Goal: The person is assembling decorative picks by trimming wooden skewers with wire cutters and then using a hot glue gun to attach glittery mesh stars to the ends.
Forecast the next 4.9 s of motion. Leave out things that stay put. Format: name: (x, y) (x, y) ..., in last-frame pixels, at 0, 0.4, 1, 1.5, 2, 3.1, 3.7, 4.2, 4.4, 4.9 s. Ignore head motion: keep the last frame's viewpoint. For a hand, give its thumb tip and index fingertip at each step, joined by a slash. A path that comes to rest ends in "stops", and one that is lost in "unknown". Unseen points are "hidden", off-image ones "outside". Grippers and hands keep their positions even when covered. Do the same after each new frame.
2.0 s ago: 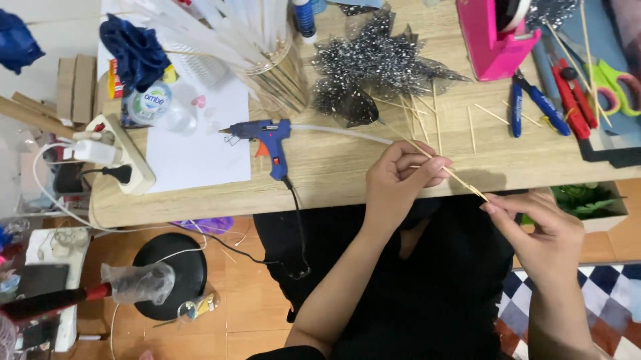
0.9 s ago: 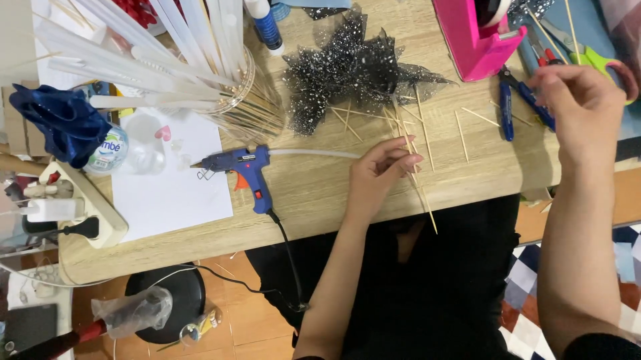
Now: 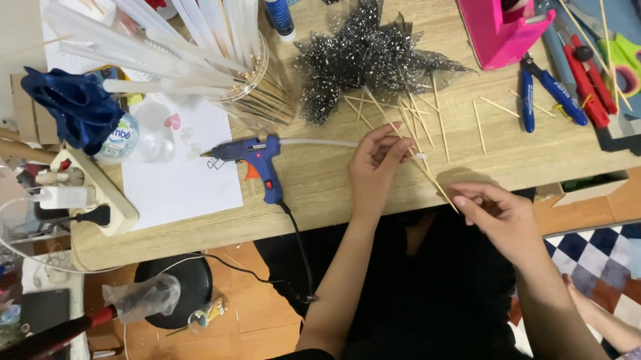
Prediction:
long skewer with black glitter mesh: (397, 132) (393, 131) (392, 130) (388, 131) (389, 130) (438, 118) (522, 21) (518, 21) (518, 17) (498, 13)
pink tape dispenser: (503, 28) (503, 28) (503, 28) (503, 28) (503, 28) (503, 28) (503, 28) outside outside outside
left hand: (407, 145)/(398, 124) (404, 148)/(396, 128) (400, 145)/(395, 132) (404, 146)/(395, 137) (407, 148)/(398, 138) (443, 138)/(439, 120) (525, 41)/(522, 31) (520, 34)/(520, 26) (525, 31)/(523, 23) (506, 23)/(502, 17)
right hand: (458, 203)/(453, 187) (442, 200)/(439, 190) (436, 198)/(435, 188) (431, 183)/(435, 178) (433, 177)/(432, 179) (604, 60)/(595, 56) (531, 1)/(525, 16) (560, 8)/(557, 19) (566, 25)/(568, 34) (544, 40)/(545, 45)

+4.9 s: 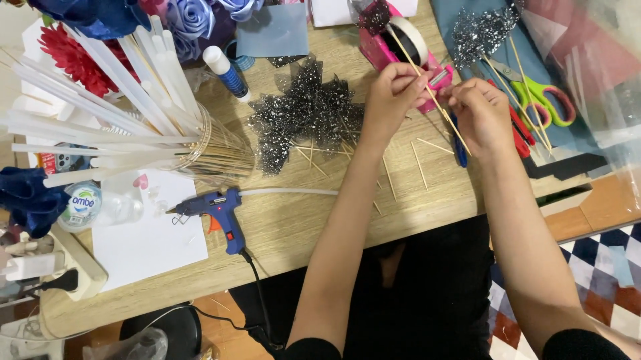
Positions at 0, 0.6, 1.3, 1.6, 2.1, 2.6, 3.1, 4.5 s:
long skewer with black glitter mesh: (417, 72) (400, 91) (340, 166) (337, 168) (361, 182) (374, 187) (365, 181) (380, 183)
pink tape dispenser: (406, 58) (418, 52) (413, 62) (412, 62) (411, 74) stops
small piece of clear tape: hidden hidden hidden hidden (429, 197) (395, 235) (394, 230) (400, 232)
left hand: (424, 80)/(421, 75) (406, 99)/(399, 91) (354, 177)/(345, 169) (352, 179)/(343, 170) (367, 197)/(363, 179) (376, 210)/(373, 187) (372, 213)/(362, 184) (389, 240)/(380, 200)
right hand: (458, 92)/(458, 97) (459, 79)/(459, 97) (450, 87)/(450, 104) (448, 89)/(448, 103) (438, 188)/(452, 209) (399, 234)/(421, 252) (396, 231)/(418, 248) (412, 225)/(409, 244)

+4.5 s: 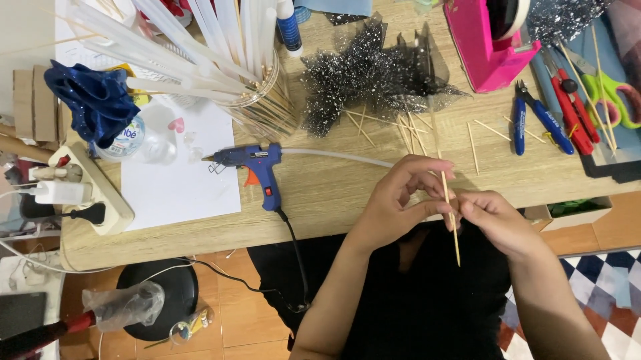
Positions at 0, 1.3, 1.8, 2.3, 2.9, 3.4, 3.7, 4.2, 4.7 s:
long skewer with black glitter mesh: (440, 155) (467, 142) (421, 143) (398, 134) (402, 136) (418, 142) (431, 144) (418, 154) (417, 149)
small piece of clear tape: (453, 208) (452, 197) (459, 182) hidden hidden (468, 180) (469, 185) (464, 186) hidden
left hand: (448, 211)/(448, 168) (453, 200)/(447, 156) (447, 188)/(449, 183) (436, 170)/(434, 163) (448, 172)/(446, 168) (457, 178)/(456, 170) (461, 184)/(459, 176) (455, 186)/(460, 181) (458, 184)/(464, 172)
right hand: (461, 204)/(451, 224) (450, 209)/(453, 200) (474, 195)/(467, 186) (473, 194)/(486, 203) (461, 196)/(464, 204) (487, 190)/(499, 181) (488, 182)/(488, 175) (481, 186)/(479, 184) (479, 184)/(477, 181)

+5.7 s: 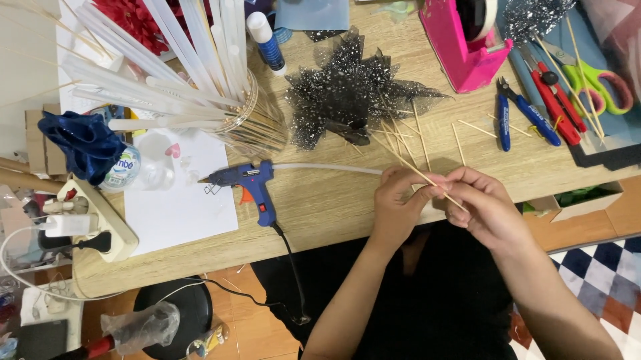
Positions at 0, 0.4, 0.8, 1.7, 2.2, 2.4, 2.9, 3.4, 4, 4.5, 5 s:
long skewer with black glitter mesh: (398, 157) (405, 157) (385, 158) (385, 175) (405, 161) (404, 158) (405, 158) (423, 161) (436, 146) (434, 148) (428, 142)
left hand: (442, 192)/(442, 186) (453, 196)/(446, 185) (431, 180)/(425, 172) (438, 193)/(437, 189) (454, 203)/(449, 196) (456, 202)/(450, 195) (447, 196)/(444, 192) (454, 213)/(451, 207) (461, 203)/(457, 204) (464, 190)/(453, 191) (459, 184)/(453, 190)
right hand: (452, 188)/(446, 183) (442, 203)/(439, 209) (457, 223)/(466, 218) (448, 192)/(446, 187) (460, 205)/(448, 216) (485, 202)/(479, 181) (451, 208)/(455, 202) (460, 218)/(448, 223) (453, 209)/(448, 216) (455, 200)/(452, 206) (464, 207)/(449, 203)

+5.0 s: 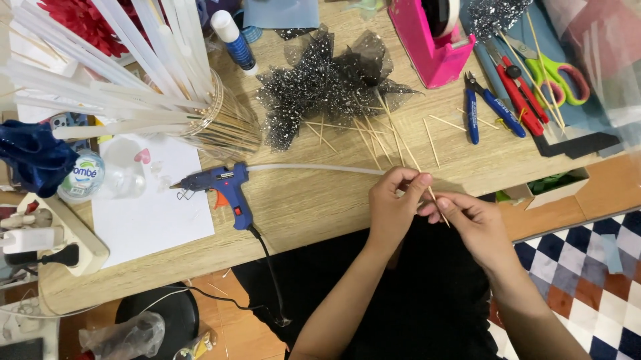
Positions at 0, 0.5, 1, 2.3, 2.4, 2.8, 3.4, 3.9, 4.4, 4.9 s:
long skewer with black glitter mesh: (401, 137) (407, 135) (416, 123) outside (529, 0) (565, 6) (540, 14) (540, 18) (536, 38) (536, 38)
left hand: (432, 177)/(427, 184) (433, 179)/(435, 176) (432, 180)/(433, 182) (395, 170)/(396, 160) (395, 170)/(396, 159) (398, 169)/(399, 159) (400, 170)/(401, 161) (401, 170)/(402, 162) (392, 178)/(390, 165) (345, 192)/(344, 185)
right hand: (440, 200)/(425, 196) (435, 199)/(427, 194) (430, 202)/(423, 198) (576, 88)/(580, 84) (576, 87)/(579, 84) (595, 78)/(603, 71) (580, 84)/(592, 85) (566, 102)/(587, 100) (577, 107)/(603, 108) (443, 176)/(449, 168)

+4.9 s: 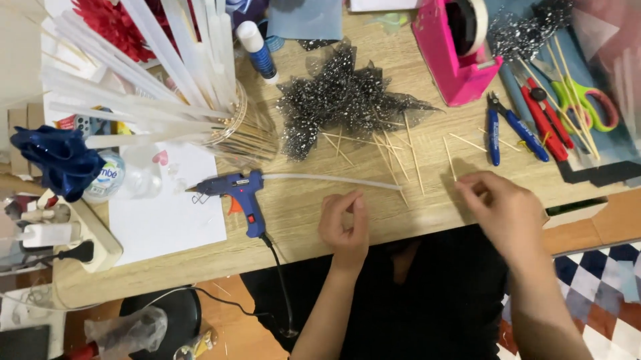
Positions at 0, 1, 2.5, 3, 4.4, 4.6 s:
short skewer with black mesh bow: hidden (345, 175) (138, 292) (189, 271) (111, 268) (120, 267)
blue hot glue gun: (240, 190) (240, 190) (240, 190) (239, 183) (310, 223) (307, 223)
left hand: (362, 201)/(362, 194) (365, 208)/(368, 204) (190, 305)/(186, 292) (233, 287)/(233, 278) (167, 281)/(157, 266) (172, 283)/(162, 266)
right hand: (460, 189)/(466, 182) (428, 196)/(434, 180) (250, 319)/(240, 284) (214, 241)/(252, 219) (279, 254)/(267, 252) (272, 256)/(265, 255)

